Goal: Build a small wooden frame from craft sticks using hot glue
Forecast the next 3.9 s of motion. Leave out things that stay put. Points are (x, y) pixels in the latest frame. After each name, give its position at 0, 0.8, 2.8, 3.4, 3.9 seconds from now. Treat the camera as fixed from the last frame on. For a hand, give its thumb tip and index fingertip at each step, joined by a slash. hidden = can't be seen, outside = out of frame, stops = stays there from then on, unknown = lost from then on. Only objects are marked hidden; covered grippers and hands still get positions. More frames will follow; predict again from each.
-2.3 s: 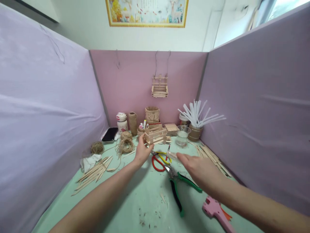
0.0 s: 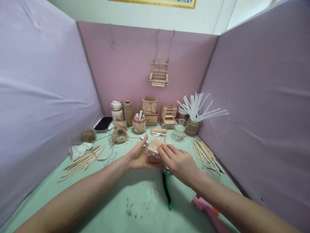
bundle of craft sticks: (155, 148) (141, 161) (164, 138) (138, 174) (134, 163)
left hand: (152, 138)/(161, 148) (141, 174)/(147, 160) outside (129, 183)/(139, 174) (132, 164)/(139, 161)
right hand: (165, 155)/(159, 149) (150, 155)/(146, 155) (176, 127)/(175, 131) (137, 158)/(137, 158) (136, 164)/(136, 165)

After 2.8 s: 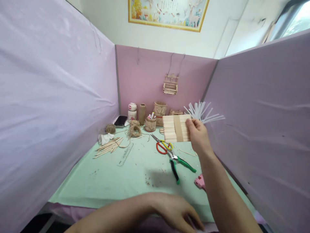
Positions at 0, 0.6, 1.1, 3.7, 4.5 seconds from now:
bundle of craft sticks: (177, 128) (153, 158) (149, 151) (202, 147) (202, 147)
left hand: outside (151, 158)/(156, 156) (149, 149)/(153, 149) (186, 154)/(185, 153) (161, 161)/(168, 158)
right hand: (187, 118)/(186, 123) (154, 144)/(153, 145) (152, 150)/(151, 152) outside (198, 139)/(199, 139)

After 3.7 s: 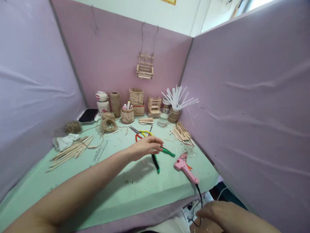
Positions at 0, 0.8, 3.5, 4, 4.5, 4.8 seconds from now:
left hand: (163, 145)/(163, 144) (139, 157)/(146, 152) unknown
right hand: (211, 228)/(198, 217) (176, 125)/(177, 124) (116, 188)/(118, 183) (115, 189)/(117, 186) (113, 193)/(116, 188) (111, 187)/(113, 182)

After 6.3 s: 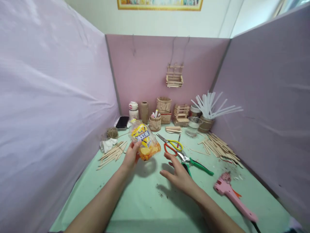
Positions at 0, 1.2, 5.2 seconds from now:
iced tea bottle with yellow label: (144, 139) (136, 136) (158, 161)
left hand: (141, 140)/(142, 137) (133, 136)/(132, 136) outside
right hand: (161, 171)/(162, 154) (169, 147)/(171, 144) (153, 174)/(160, 151)

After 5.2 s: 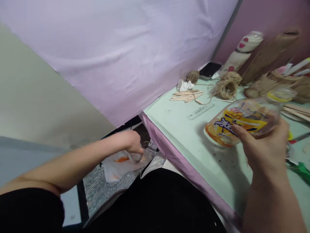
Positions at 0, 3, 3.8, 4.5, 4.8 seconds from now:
clear water bottle with green label: (141, 156) (285, 131) (246, 86) (245, 93) (247, 95)
left hand: (142, 146)/(137, 143) (170, 157)/(169, 150) (250, 102)/(240, 89) (248, 105)/(236, 93) (249, 110)/(241, 99)
right hand: (227, 127)/(259, 114) (283, 129)/(284, 122) outside (306, 159)/outside (270, 133)/(269, 132)

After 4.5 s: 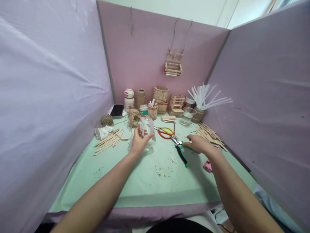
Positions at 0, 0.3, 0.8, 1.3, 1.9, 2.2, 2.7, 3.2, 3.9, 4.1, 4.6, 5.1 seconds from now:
clear water bottle with green label: (147, 126) (148, 127) (147, 127) (150, 127) (149, 129) (153, 128) (154, 132) (156, 132) stops
single wooden craft stick: hidden hidden hidden hidden (189, 125) (178, 127) (161, 141) stops
left hand: (152, 133)/(143, 127) (154, 136)/(147, 130) (153, 132)/(146, 127) (155, 134)/(146, 128) (156, 137)/(146, 128) (158, 144)/(150, 129) (157, 150)/(154, 133) (157, 150)/(154, 134) (161, 151)/(155, 135) stops
right hand: (184, 143)/(187, 140) (169, 142)/(168, 140) (211, 131)/(212, 134) (193, 131)/(194, 129) (190, 126)/(190, 127) (182, 121)/(182, 120) (163, 142)/(162, 142) stops

